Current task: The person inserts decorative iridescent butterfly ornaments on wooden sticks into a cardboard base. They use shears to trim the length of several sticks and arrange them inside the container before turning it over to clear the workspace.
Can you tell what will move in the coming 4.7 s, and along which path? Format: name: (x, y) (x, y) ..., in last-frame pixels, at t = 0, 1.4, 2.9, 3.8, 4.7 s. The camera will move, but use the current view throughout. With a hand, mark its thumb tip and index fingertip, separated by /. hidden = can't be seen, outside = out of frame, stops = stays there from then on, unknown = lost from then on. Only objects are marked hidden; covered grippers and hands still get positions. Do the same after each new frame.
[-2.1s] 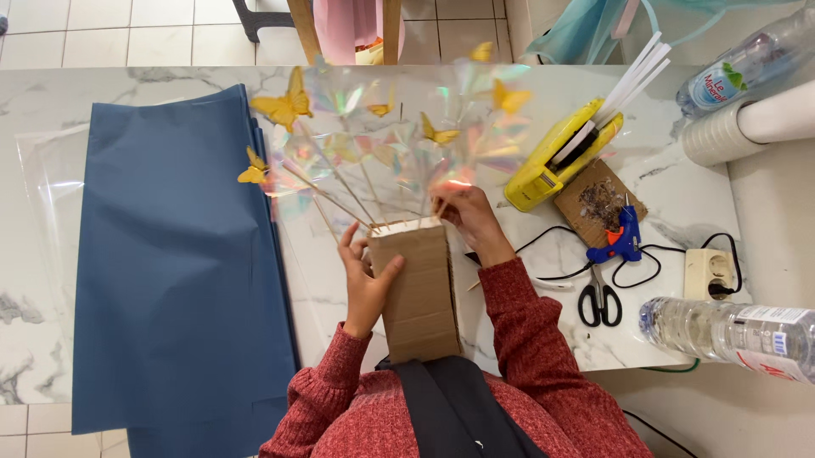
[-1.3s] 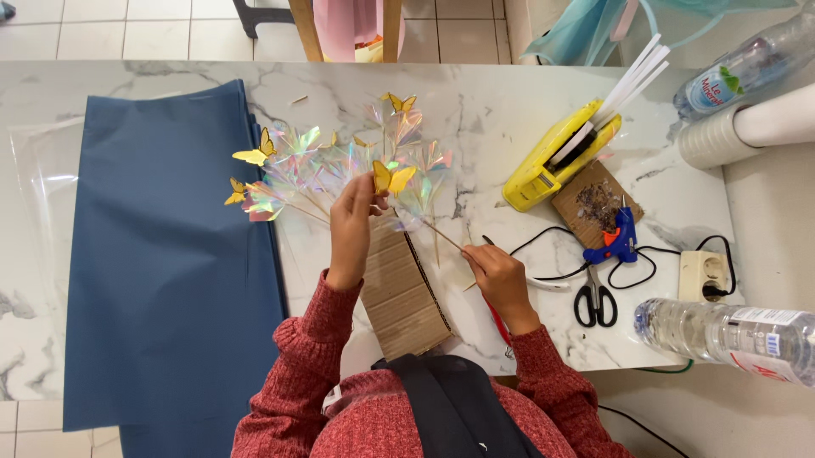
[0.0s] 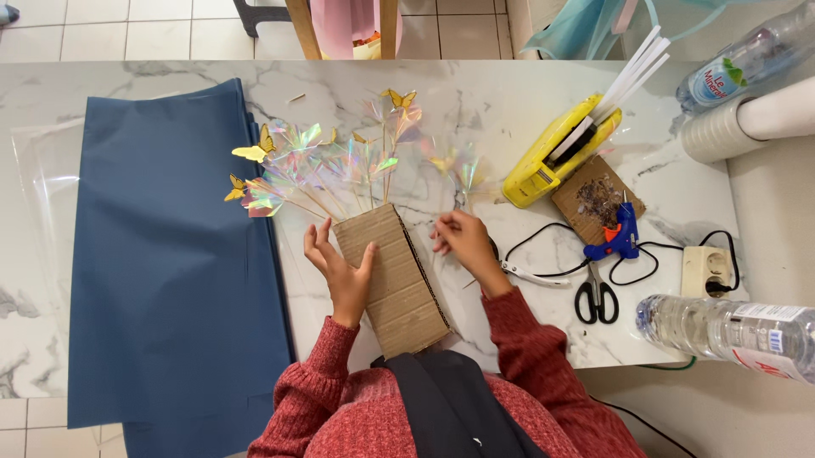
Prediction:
cardboard base with butterfly arrangement: (391, 280) (391, 275) (417, 272) stops
blue butterfly stick with iridescent film: hidden hidden (435, 196) (428, 208) (473, 150)
left hand: (375, 245)/(330, 221) (332, 220)/(327, 194) (386, 248)/(387, 244) (381, 268)/(387, 264) (376, 209)/(360, 196)
right hand: (437, 226)/(435, 224) (391, 258)/(403, 235) (478, 153)/(475, 148) (467, 177)/(460, 173) (456, 212)/(455, 208)

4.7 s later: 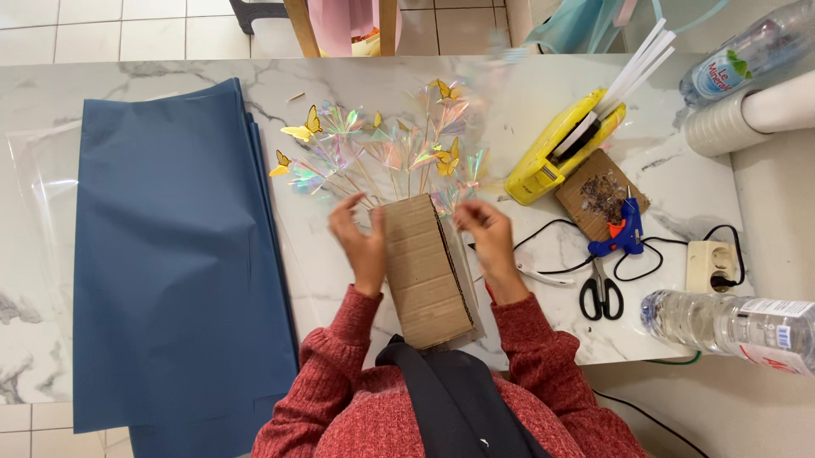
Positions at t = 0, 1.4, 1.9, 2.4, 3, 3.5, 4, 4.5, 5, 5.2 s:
cardboard base with butterfly arrangement: (423, 270) (424, 293) (423, 295) (417, 292) (417, 295) (414, 295) stops
blue butterfly stick with iridescent film: (476, 146) (439, 87) (433, 91) (419, 103) (423, 113) (414, 114) (404, 111) stops
left hand: (379, 207)/(363, 195) (420, 262)/(393, 223) (420, 267)/(391, 224) (415, 263)/(384, 225) (414, 261)/(384, 227) (410, 260)/(379, 227) (411, 262)/(375, 228) (409, 258)/(375, 224) (411, 251)/(377, 218) (349, 232)/(369, 215)
right hand: (459, 210)/(458, 205) (443, 199)/(443, 187) (437, 210)/(438, 198) (427, 214)/(423, 205) (419, 216)/(421, 214) (419, 213)/(418, 209) (435, 201)/(435, 202) stops

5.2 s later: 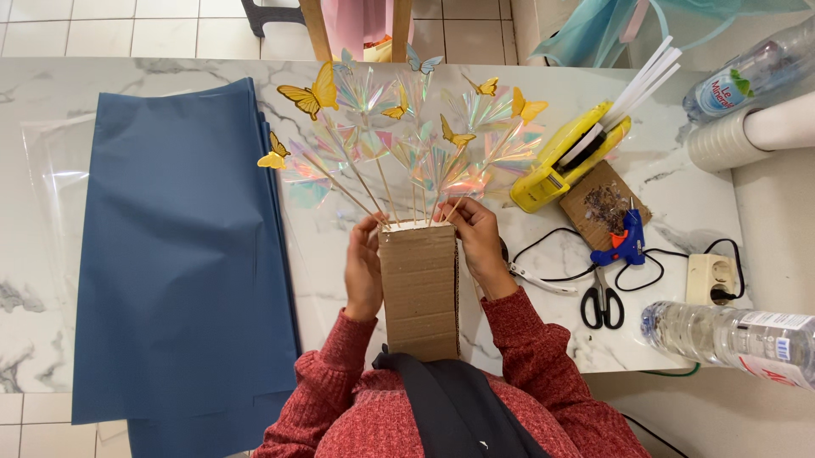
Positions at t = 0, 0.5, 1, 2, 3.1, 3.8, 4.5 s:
cardboard base with butterfly arrangement: (419, 290) (405, 289) (392, 275) (409, 280) stops
red and white pruning shears: (514, 268) (514, 268) (514, 268) (514, 268) (514, 268) (508, 280) (484, 260)
yellow butterfly stick with iridescent film: hidden (479, 185) (495, 177) (433, 220) (452, 219) (393, 162) (345, 183)
left hand: (355, 231)/(375, 216) (353, 222)/(360, 217) (351, 233)/(324, 218) (437, 251)/(445, 260) (440, 245)/(444, 247) (397, 182)/(404, 184) (377, 183)/(388, 184)
right hand: (443, 204)/(442, 202) (448, 203)/(441, 200) (490, 219)/(493, 220) (474, 212)/(484, 172) (460, 173)/(458, 160) (489, 307)/(519, 255) (477, 278)/(464, 265)

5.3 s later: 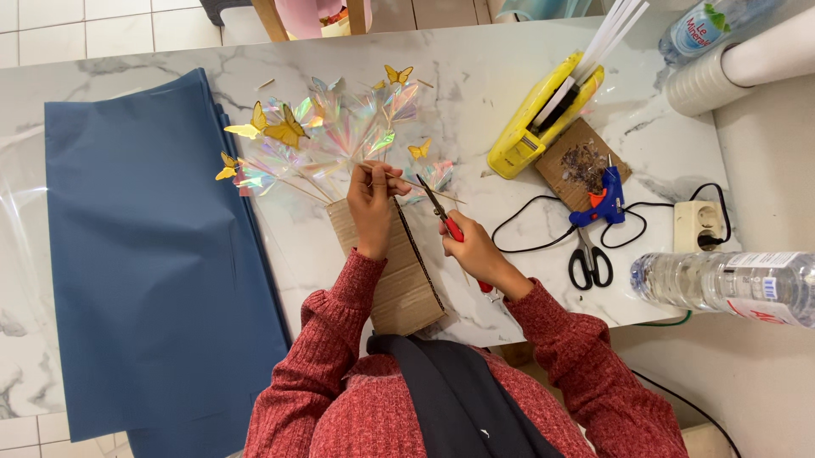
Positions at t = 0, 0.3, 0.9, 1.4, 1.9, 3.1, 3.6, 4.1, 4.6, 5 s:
red and white pruning shears: (452, 229) (459, 240) (459, 244) (465, 243) (469, 253) (443, 258) stops
yellow butterfly stick with iridescent film: (346, 153) (374, 145) (372, 148) (368, 145) (344, 159) (274, 144) (282, 152) (308, 168) (302, 170) (322, 184)
left hand: (375, 166)/(387, 169) (401, 171)/(410, 177) (396, 173)/(407, 180) (393, 170)/(403, 176) (372, 184)/(384, 187) (313, 163)/(326, 167) (324, 175)/(337, 182) (347, 194)/(355, 204) (326, 183)/(328, 191) (347, 199)/(344, 206)
right hand: (448, 246)/(442, 235) (453, 257)/(451, 251) (449, 263)/(445, 252) (455, 270)/(444, 234) (450, 265)/(483, 236) (374, 231)/(403, 202) (386, 227)/(397, 205) (385, 230)/(394, 208) (392, 232)/(400, 205) (383, 233)/(391, 208)

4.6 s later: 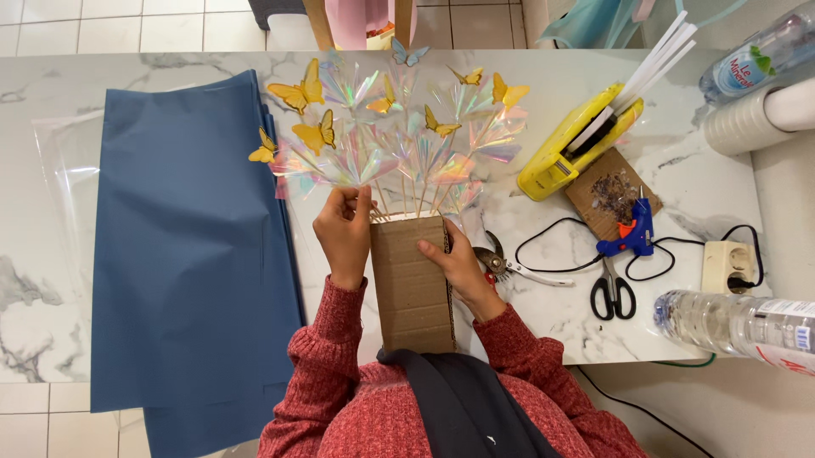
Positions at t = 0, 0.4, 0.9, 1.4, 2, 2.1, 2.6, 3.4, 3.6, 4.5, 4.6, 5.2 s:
cardboard base with butterfly arrangement: (411, 282) (414, 283) (415, 275) (424, 280) (429, 282) (429, 283) (425, 280) (422, 280) (422, 279) (412, 266) stops
yellow butterfly stick with iridescent film: (352, 176) (365, 191) (374, 180) stops
yellow butterfly stick with iridescent film: (461, 204) (461, 204) (461, 204) (461, 204) hidden hidden hidden hidden hidden (474, 201) (481, 192) (479, 183)
left hand: (364, 189)/(366, 197) (381, 206)/(378, 213) (368, 206)/(354, 205) (417, 224)/(396, 213) (415, 229)/(406, 220) (415, 229)/(406, 220) (412, 226)/(403, 218) (409, 227)/(399, 219) (408, 226)/(398, 221) (385, 212)/(356, 205) (391, 220)/(348, 203) (356, 212)/(371, 197)
right hand: (421, 243)/(431, 217) (413, 242)/(421, 219) (420, 235)/(426, 209) (471, 144)/(477, 159) (419, 96)/(432, 103) (416, 99)/(429, 103) (406, 102)/(423, 79) (391, 105)/(412, 95) (378, 117)/(407, 79) (474, 221)/(481, 225) (479, 213)/(485, 217) (491, 217)/(491, 213)

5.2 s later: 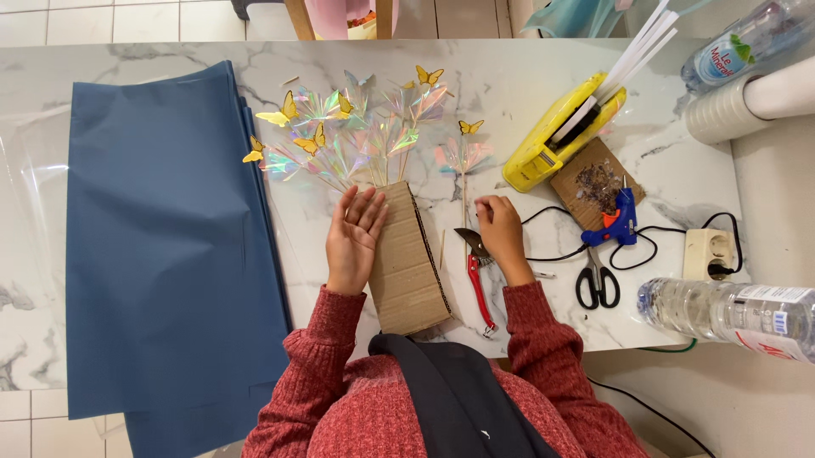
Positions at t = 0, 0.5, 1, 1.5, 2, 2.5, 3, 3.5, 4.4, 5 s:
red and white pruning shears: (480, 261) (487, 257) (528, 241) (535, 243) (535, 243) (535, 243) (527, 253) (499, 269) (484, 260) (486, 262)
yellow butterfly stick with iridescent film: (462, 173) (462, 173) (462, 173) (493, 155) (443, 191) (454, 168) (405, 153) (387, 154) (424, 172) (429, 175)
left hand: (339, 204)/(355, 188) (392, 194)/(406, 177) (448, 200)/(452, 182) (450, 206)/(443, 180) (414, 148)/(403, 158) (416, 178)/(421, 167) (432, 187)/(432, 178) (415, 164)/(422, 175) (449, 184)/(453, 197) (457, 190)/(458, 202)
right hand: (478, 207)/(477, 203) (468, 273)/(490, 235) (492, 243)/(515, 223) (490, 235)/(491, 237) (489, 253)/(492, 255) (483, 241)/(486, 244) (499, 282)/(547, 247) (485, 301)/(483, 266) (469, 263)/(468, 250) (469, 268)/(471, 258)

